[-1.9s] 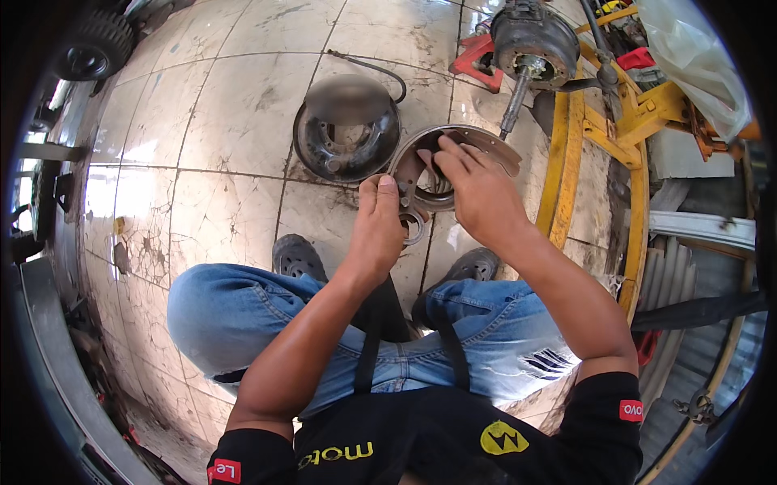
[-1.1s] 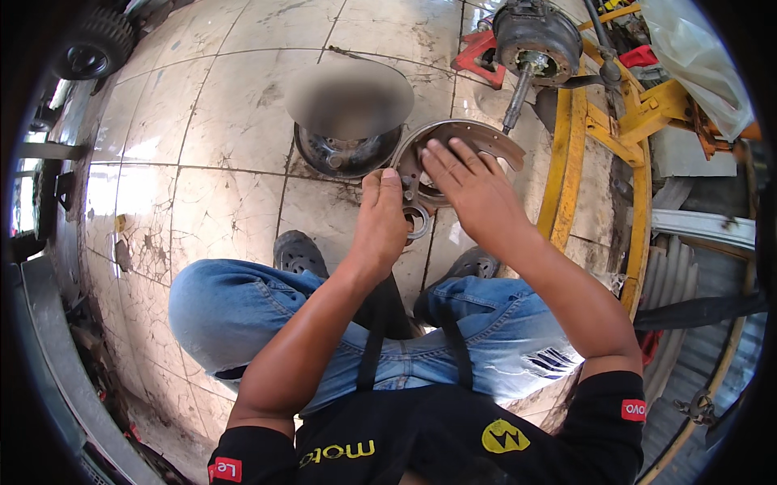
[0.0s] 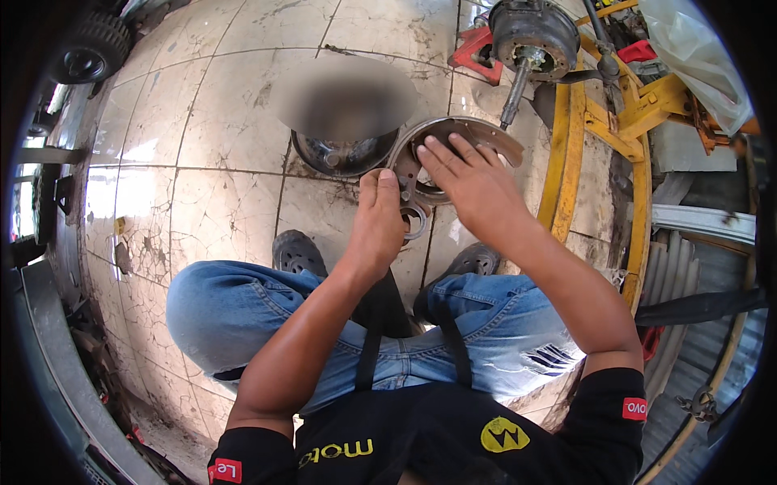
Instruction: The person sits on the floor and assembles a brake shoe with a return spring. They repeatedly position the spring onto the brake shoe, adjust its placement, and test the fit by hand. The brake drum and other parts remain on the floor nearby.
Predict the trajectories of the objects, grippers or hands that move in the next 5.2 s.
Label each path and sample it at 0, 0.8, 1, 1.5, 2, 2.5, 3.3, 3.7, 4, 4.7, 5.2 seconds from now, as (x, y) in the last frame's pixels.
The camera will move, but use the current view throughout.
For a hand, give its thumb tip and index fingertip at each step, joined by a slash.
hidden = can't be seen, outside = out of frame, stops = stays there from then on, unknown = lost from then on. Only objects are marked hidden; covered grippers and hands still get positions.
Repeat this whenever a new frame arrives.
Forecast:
right hand: (444, 194)/(417, 163) (457, 184)/(427, 150) (455, 185)/(422, 155) (455, 188)/(419, 159) (460, 186)/(426, 155) (471, 190)/(426, 153) (458, 188)/(428, 156) (464, 183)/(434, 149) (465, 183)/(434, 150) (462, 187)/(430, 156) (461, 186)/(429, 155)

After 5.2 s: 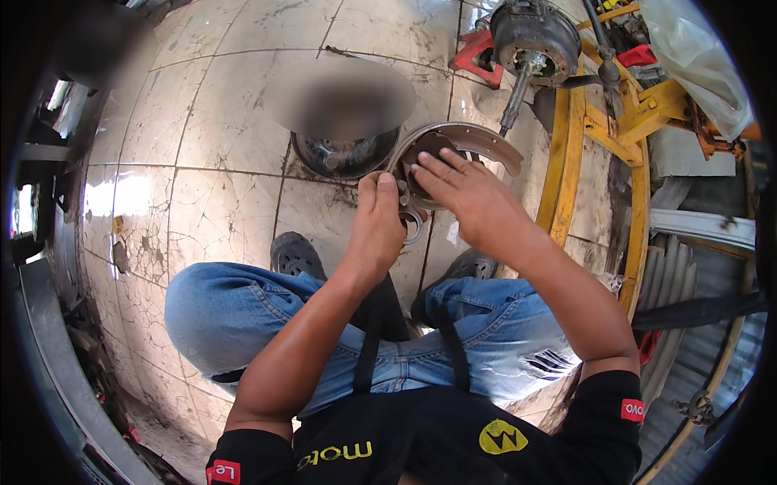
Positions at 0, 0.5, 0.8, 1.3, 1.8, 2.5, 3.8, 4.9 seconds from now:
dark piece of sandpaper: (429, 154) (449, 147) (441, 152) (456, 146) (449, 148) (459, 139) (445, 148) (459, 141)
right hand: (461, 189)/(429, 159) (471, 186)/(444, 151) (471, 187)/(445, 151) (475, 182)/(450, 151) (472, 185)/(444, 153) (480, 178)/(450, 145) (455, 189)/(442, 151) (461, 183)/(447, 148)

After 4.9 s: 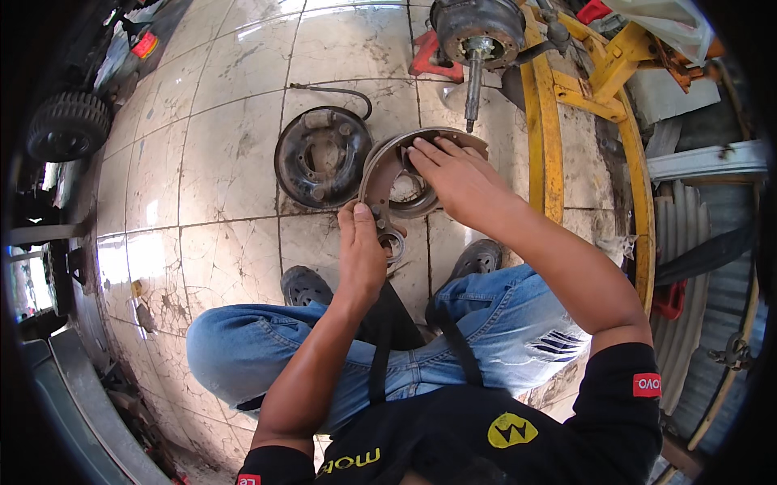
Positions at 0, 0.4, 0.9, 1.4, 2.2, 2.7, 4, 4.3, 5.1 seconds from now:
dark piece of sandpaper: (420, 148) (408, 158) (406, 160) (403, 163) (401, 162) (405, 160) (459, 142) (454, 140) (416, 158)
right hand: (433, 187)/(410, 157) (432, 190)/(407, 163) (433, 195)/(405, 166) (431, 200)/(399, 175) (426, 198)/(394, 176) (439, 191)/(400, 168) (471, 173)/(453, 142) (463, 178)/(447, 143) (443, 193)/(416, 163)

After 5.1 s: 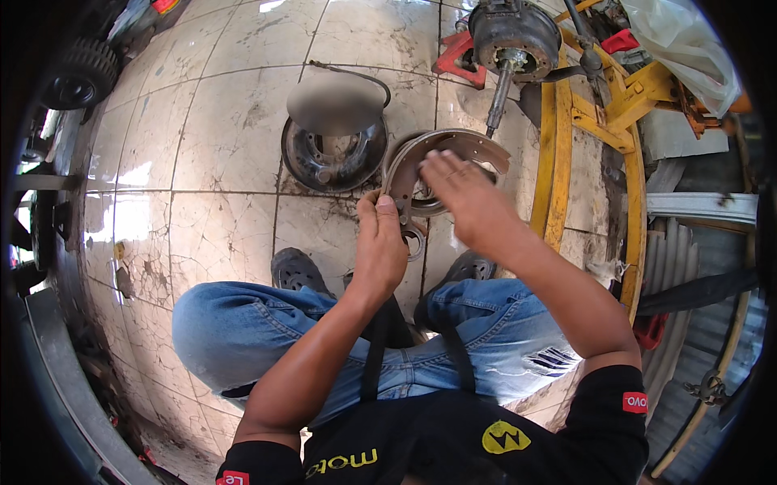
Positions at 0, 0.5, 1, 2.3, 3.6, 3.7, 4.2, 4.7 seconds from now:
dark piece of sandpaper: (438, 155) (450, 149) (447, 145) (433, 150) (429, 156) (423, 160) stops
right hand: (460, 194)/(438, 159) (462, 192)/(437, 158) (459, 195)/(425, 164) (447, 191)/(419, 164) (445, 193)/(417, 168) (441, 197)/(412, 175) stops

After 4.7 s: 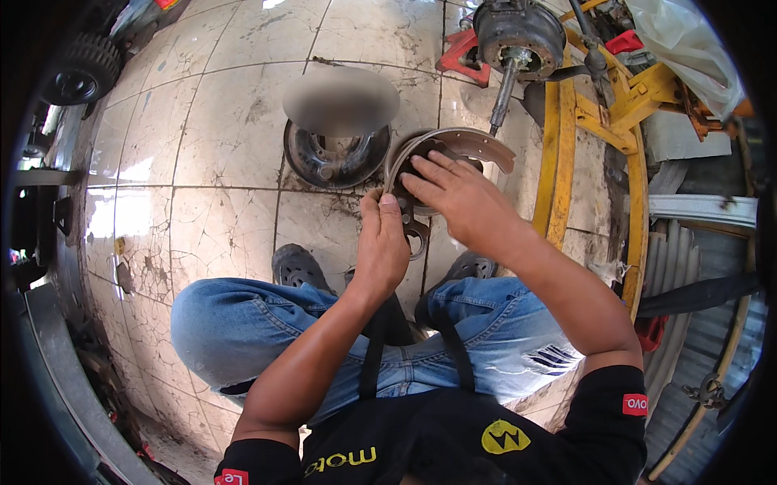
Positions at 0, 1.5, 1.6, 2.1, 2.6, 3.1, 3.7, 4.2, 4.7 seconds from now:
dark piece of sandpaper: (425, 156) (428, 155) (440, 145) (430, 155) (430, 155) (425, 157) stops
right hand: (442, 195)/(413, 172) (441, 198)/(410, 173) (454, 184)/(425, 157) (444, 192)/(421, 162) (440, 197)/(414, 167) (445, 202)/(406, 179) (450, 200)/(406, 180) (441, 199)/(404, 178) (453, 201)/(410, 180)

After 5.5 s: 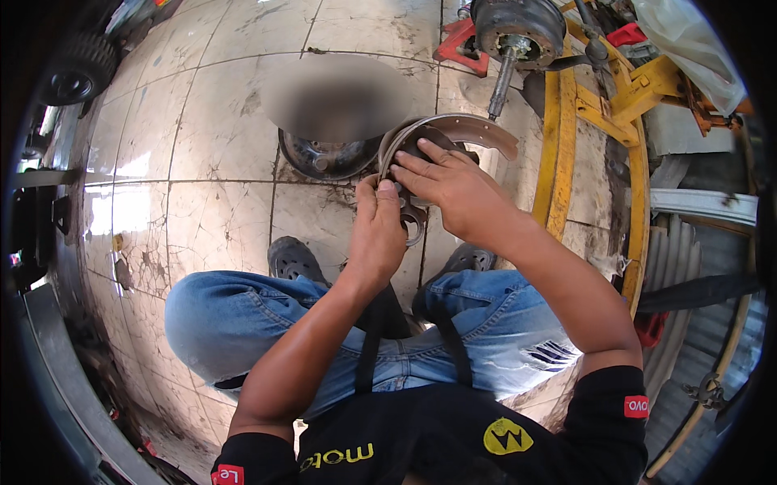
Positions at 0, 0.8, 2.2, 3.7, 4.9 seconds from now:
dark piece of sandpaper: (427, 145) (430, 146) (444, 147) (447, 155) (446, 145)

